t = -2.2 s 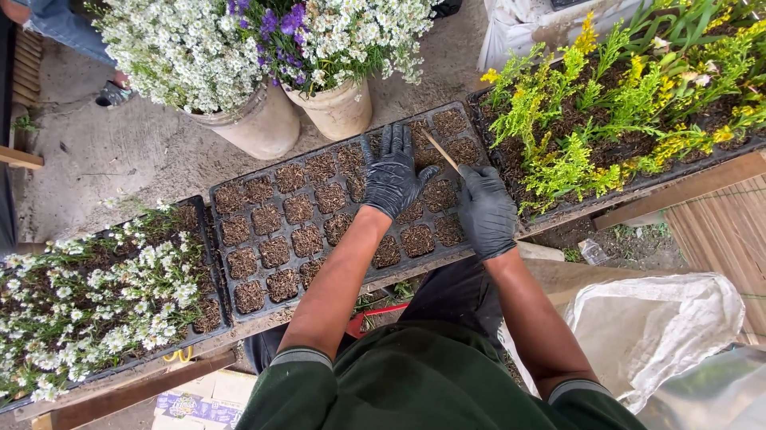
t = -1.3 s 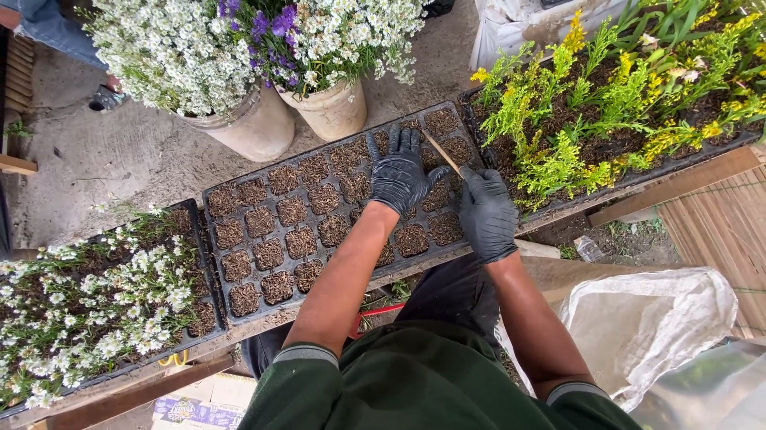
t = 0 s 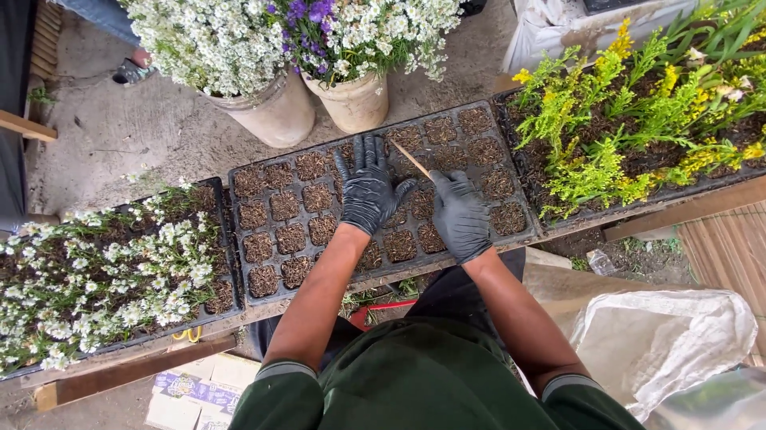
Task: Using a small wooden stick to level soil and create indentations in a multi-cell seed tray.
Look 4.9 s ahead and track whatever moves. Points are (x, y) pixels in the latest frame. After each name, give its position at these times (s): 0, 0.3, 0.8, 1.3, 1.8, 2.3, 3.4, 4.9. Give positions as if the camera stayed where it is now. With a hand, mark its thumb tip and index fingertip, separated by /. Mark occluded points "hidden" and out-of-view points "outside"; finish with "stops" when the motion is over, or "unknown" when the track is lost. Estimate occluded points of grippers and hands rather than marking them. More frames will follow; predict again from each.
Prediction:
small wooden stick: (410, 159) (404, 156) (409, 157) (417, 153) (415, 170) (432, 180) (450, 169) (391, 179)
left hand: (417, 182)/(380, 140) (418, 183)/(384, 141) (416, 181)/(383, 141) (417, 180)/(383, 141) (414, 181)/(384, 142) (419, 181)/(389, 140) (448, 177)/(416, 136) (387, 189)/(344, 145)
right hand: (442, 191)/(430, 174) (432, 187)/(422, 170) (436, 192)/(428, 176) (440, 186)/(435, 171) (444, 202)/(434, 189) (452, 212)/(447, 197) (475, 203)/(467, 186) (424, 210)/(411, 191)

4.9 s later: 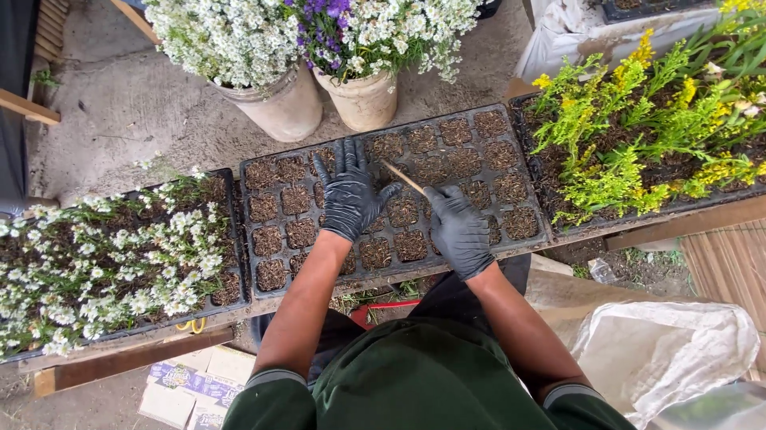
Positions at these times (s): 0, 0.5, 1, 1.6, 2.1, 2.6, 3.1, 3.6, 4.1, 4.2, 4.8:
small wooden stick: (405, 178) (409, 177) (411, 173) (390, 166) (420, 164) (428, 166) (425, 164) (396, 166) (373, 177) (370, 184) (383, 186)
left hand: (401, 187)/(359, 141) (399, 195)/(366, 149) (408, 194)/(380, 148) (399, 193)/(361, 147) (426, 186)/(395, 139) (430, 186)/(397, 139) (429, 182)/(396, 140) (394, 192)/(353, 149) (374, 199)/(329, 158) (369, 204)/(328, 161) (374, 204)/(336, 161)
right hand: (436, 210)/(424, 191) (441, 210)/(430, 190) (440, 208)/(430, 192) (422, 205)/(412, 188) (449, 205)/(439, 182) (455, 204)/(448, 186) (451, 200)/(444, 182) (424, 199)/(413, 181) (410, 209)/(395, 192) (407, 215)/(394, 196) (413, 219)/(401, 201)

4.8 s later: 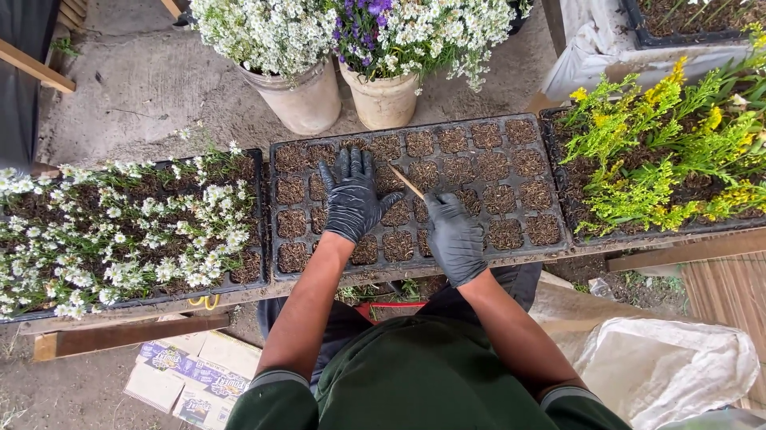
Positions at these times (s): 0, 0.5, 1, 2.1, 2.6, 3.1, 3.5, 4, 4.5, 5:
small wooden stick: (408, 183) (388, 170) (393, 168) (428, 166) (427, 167) (415, 170) (389, 176) (377, 184) (382, 168) (380, 163)
left hand: (401, 198)/(367, 153) (401, 199)/(366, 154) (400, 199)/(364, 153) (430, 186)/(395, 142) (426, 186)/(396, 138) (422, 189)/(394, 143) (378, 200)/(340, 160) (379, 200)/(344, 161) (381, 200)/(350, 159) (386, 195)/(357, 155)
right hand: (434, 218)/(425, 199) (414, 206)/(406, 189) (417, 205)/(408, 185) (453, 205)/(446, 188) (452, 205)/(445, 188) (444, 207)/(434, 188) (419, 210)/(408, 189) (407, 218)/(396, 199) (412, 203)/(402, 186) (406, 198)/(397, 181)

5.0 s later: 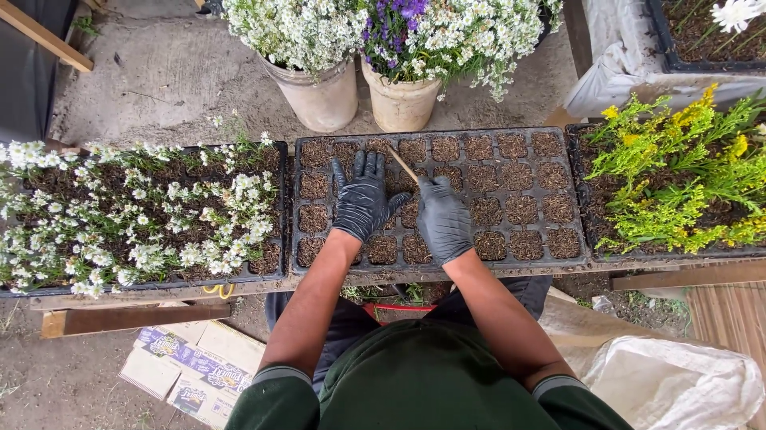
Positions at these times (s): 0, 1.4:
small wooden stick: (403, 164) (384, 172)
left hand: (409, 196)/(382, 154) (389, 190)/(352, 148)
right hand: (426, 200)/(419, 183) (409, 204)/(401, 188)

